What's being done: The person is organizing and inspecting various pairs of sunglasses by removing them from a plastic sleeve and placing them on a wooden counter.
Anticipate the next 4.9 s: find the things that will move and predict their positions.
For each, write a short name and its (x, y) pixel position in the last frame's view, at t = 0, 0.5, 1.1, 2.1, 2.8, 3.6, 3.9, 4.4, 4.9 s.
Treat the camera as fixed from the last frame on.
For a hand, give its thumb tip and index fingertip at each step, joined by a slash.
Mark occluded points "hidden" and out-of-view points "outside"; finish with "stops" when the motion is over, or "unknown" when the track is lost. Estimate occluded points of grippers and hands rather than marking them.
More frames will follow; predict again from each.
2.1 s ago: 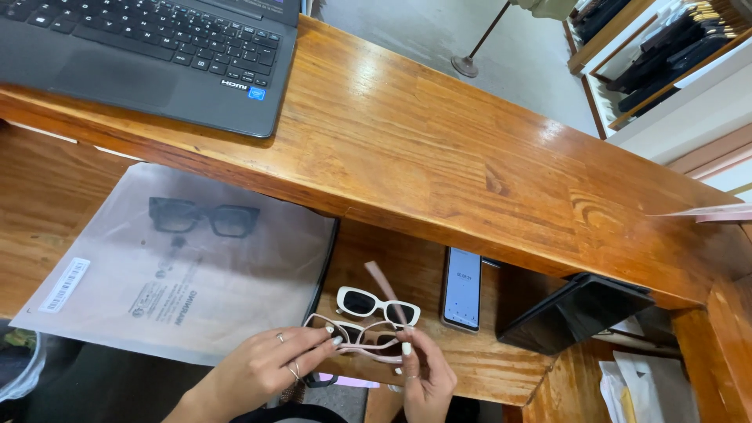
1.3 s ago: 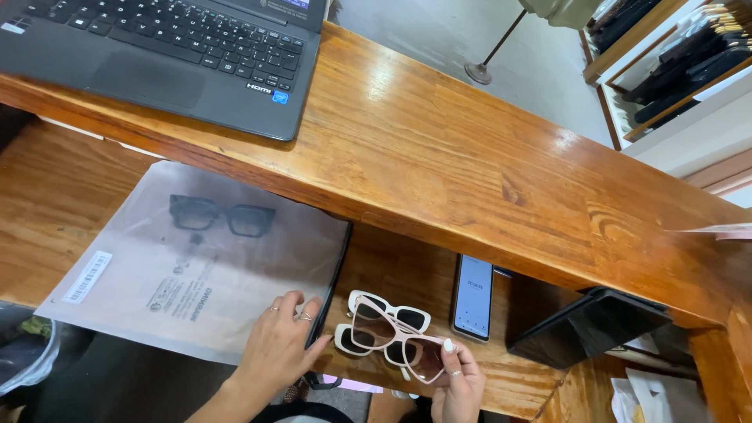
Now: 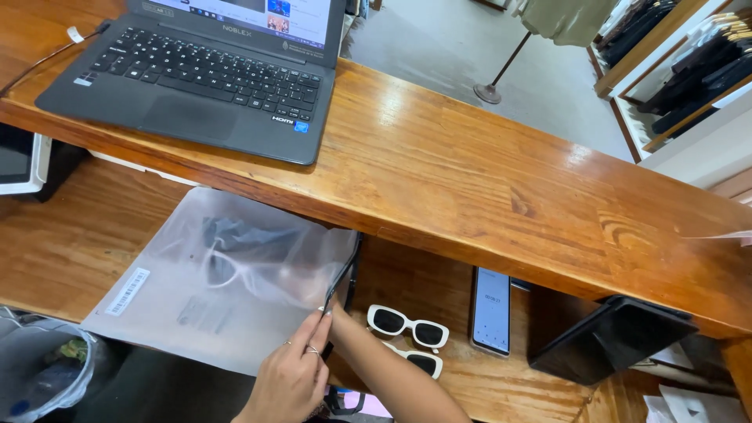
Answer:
pink cat-eye sunglasses: (241, 271) (218, 267) stops
white rectangular sunglasses: (408, 327) (408, 327) (408, 327) (407, 348) (399, 358) (400, 368) (400, 366) (399, 367) (400, 374)
left hand: (318, 361)/(328, 316) (307, 356)/(321, 314) (382, 337)/(376, 299) (368, 355)/(371, 349) (366, 355)/(378, 352) (351, 351)/(364, 330) (373, 378)/(377, 336) (366, 373)/(379, 358) (365, 377)/(375, 353)
right hand: (279, 278)/(270, 284) (288, 280)/(276, 273) (463, 332)/(464, 329) (445, 372)/(452, 355) (441, 373)/(447, 366) (448, 369)/(446, 360) (452, 364)/(438, 352) (446, 362)/(454, 329) (423, 402)/(408, 355)

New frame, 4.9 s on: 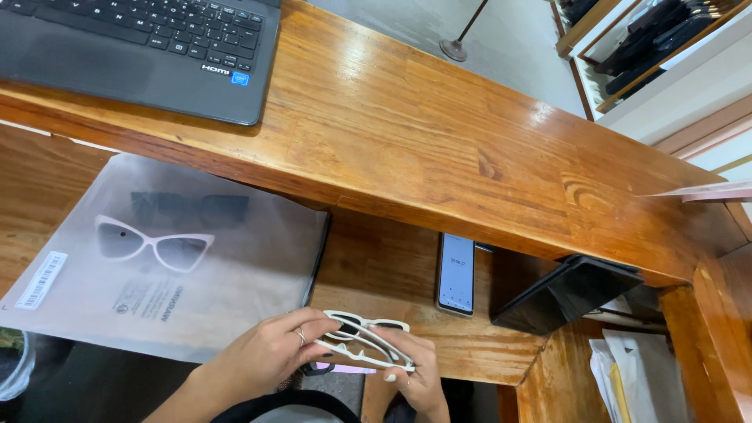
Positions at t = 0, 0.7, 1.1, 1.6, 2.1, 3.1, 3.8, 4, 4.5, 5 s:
white rectangular sunglasses: (362, 347) (370, 319) (388, 305) (358, 299) (231, 276) (129, 278) stops
cream rectangular sunglasses: (367, 324) (367, 324) (367, 324) (367, 324) (367, 324) (367, 324) (364, 319) (366, 320) (382, 337) (365, 328)
left hand: (326, 350)/(336, 326) (323, 312)/(314, 271) (292, 322)/(298, 282) (286, 323)/(289, 284) (291, 321)/(300, 281) (311, 323)/(310, 297) (314, 317)/(329, 309) (317, 324)/(330, 312) (312, 353)/(345, 335) (331, 343)/(328, 329)
right hand: (386, 371)/(371, 324) (413, 323)/(402, 310) (430, 315)/(417, 305) (397, 309)/(385, 301) (298, 287)/(287, 294) (383, 281)/(373, 267) (405, 320)/(401, 319) (405, 315)/(404, 309) (419, 311)/(416, 306) (405, 311)/(408, 303)

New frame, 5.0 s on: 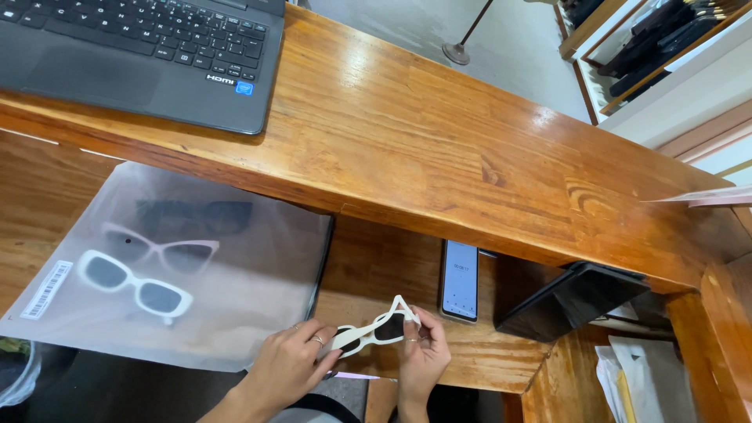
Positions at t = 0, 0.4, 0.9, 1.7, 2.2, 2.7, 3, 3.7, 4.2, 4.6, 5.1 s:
cream rectangular sunglasses: (369, 334) (360, 329) (363, 324) (361, 345) (360, 343) (356, 351) (355, 350) (355, 343) (405, 310) (400, 313) (396, 315)
left hand: (335, 348)/(332, 334) (322, 332)/(322, 319) (308, 330)/(314, 309) (315, 333)/(328, 302) (331, 369)/(336, 326) (332, 360)/(339, 339) (331, 361)/(336, 336) (326, 333)/(323, 324) (319, 342)/(306, 298) (289, 327)/(304, 312) (287, 324)/(298, 313)
right hand: (408, 316)/(412, 309) (407, 324)/(406, 308) (413, 329)/(408, 321) (433, 348)/(398, 338) (427, 334)/(395, 329) (409, 343)/(386, 315) (395, 340)/(377, 329) (399, 352)/(386, 329) (442, 329)/(432, 315) (444, 331)/(427, 319) (440, 333)/(424, 319)

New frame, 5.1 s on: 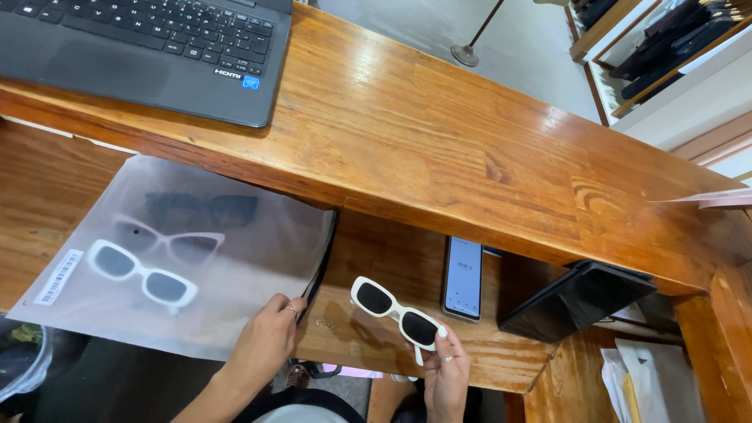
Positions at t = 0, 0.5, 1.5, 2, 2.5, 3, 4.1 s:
cream rectangular sunglasses: (397, 313) (330, 305) (237, 282) stops
left hand: (289, 320)/(301, 309) (296, 327)/(301, 290) (288, 332)/(302, 297) (320, 213)/(316, 210) (317, 199)/(305, 212) (319, 203)/(309, 210) (269, 372)/(271, 375)
right hand: (441, 332)/(426, 317) (373, 314)/(366, 303) (351, 241)/(348, 235) (328, 216)/(331, 212) (314, 285)/(313, 288) (290, 372)/(293, 371) (296, 353)/(284, 360)

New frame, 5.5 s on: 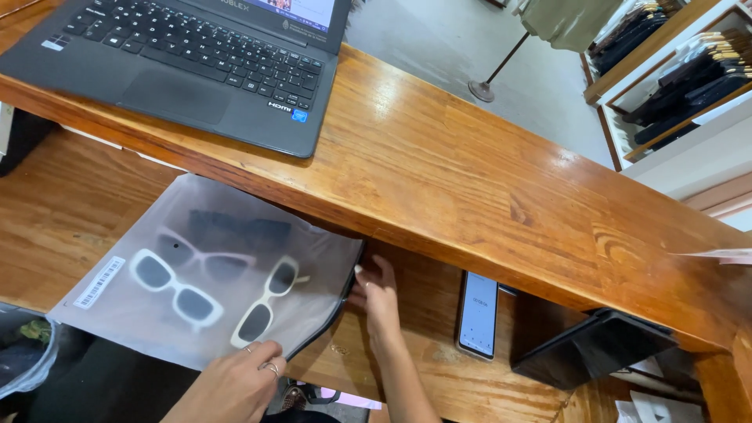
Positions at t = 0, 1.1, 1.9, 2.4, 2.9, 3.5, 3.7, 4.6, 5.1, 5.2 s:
white rectangular sunglasses: (176, 288) (176, 288) (176, 288) (176, 288) (176, 288) (176, 288) (176, 288) (183, 294) (377, 329) (414, 326)
cream rectangular sunglasses: (267, 301) (258, 304) (311, 304) (365, 320) (409, 263) stops
left hand: (264, 380)/(268, 383) (302, 337)/(317, 326) (295, 340)/(305, 316) (300, 329)/(298, 307) (298, 335)/(309, 315) (293, 335)/(306, 308) (303, 340)/(314, 303) (304, 345)/(319, 310) (296, 341)/(315, 322) (298, 342)/(317, 323)
right hand: (358, 272)/(371, 258) (303, 308)/(299, 311) (322, 298)/(320, 288) (401, 317)/(402, 306) (439, 274)/(444, 267) (426, 276)/(446, 265) (359, 298)/(352, 290) (272, 326)/(269, 331) (402, 327)/(408, 316) (439, 331)/(443, 324)

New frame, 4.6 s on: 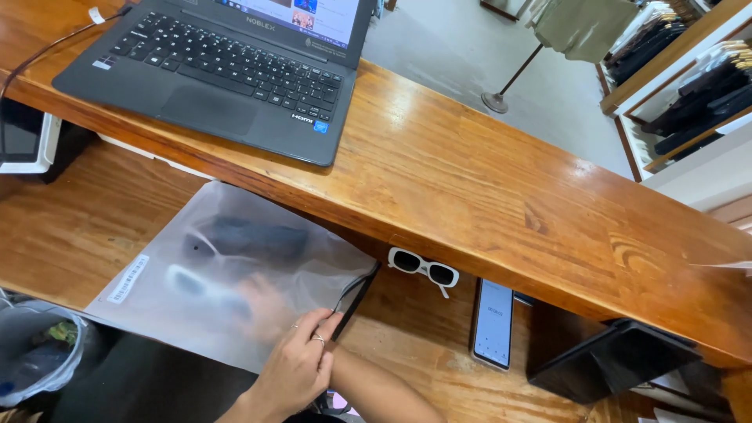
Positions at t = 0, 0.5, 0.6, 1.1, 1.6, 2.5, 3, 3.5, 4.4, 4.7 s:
pink cat-eye sunglasses: (229, 251) (229, 251) (229, 251) (229, 251) (229, 251) (260, 274) (392, 338) (415, 345) (411, 317) (412, 315)
white rectangular sunglasses: (211, 294) (394, 334) (430, 331) (420, 296) stops
left hand: (323, 347)/(338, 313) (316, 343)/(334, 325) (317, 343)/(336, 325) (313, 349)/(333, 331) (321, 342)/(339, 320) (323, 351)/(341, 330) (349, 342)/(344, 308) (380, 326)/(380, 316) (383, 324)/(376, 307) (352, 343)/(360, 298)
right hand: (292, 328)/(289, 333) (418, 333)/(424, 321) (456, 338)/(460, 331) (440, 303)/(454, 306) (417, 318)/(419, 307) (281, 301)/(276, 288) (407, 350)/(411, 333) (433, 354)/(451, 335) (429, 320)/(452, 310) (431, 331)/(446, 316)

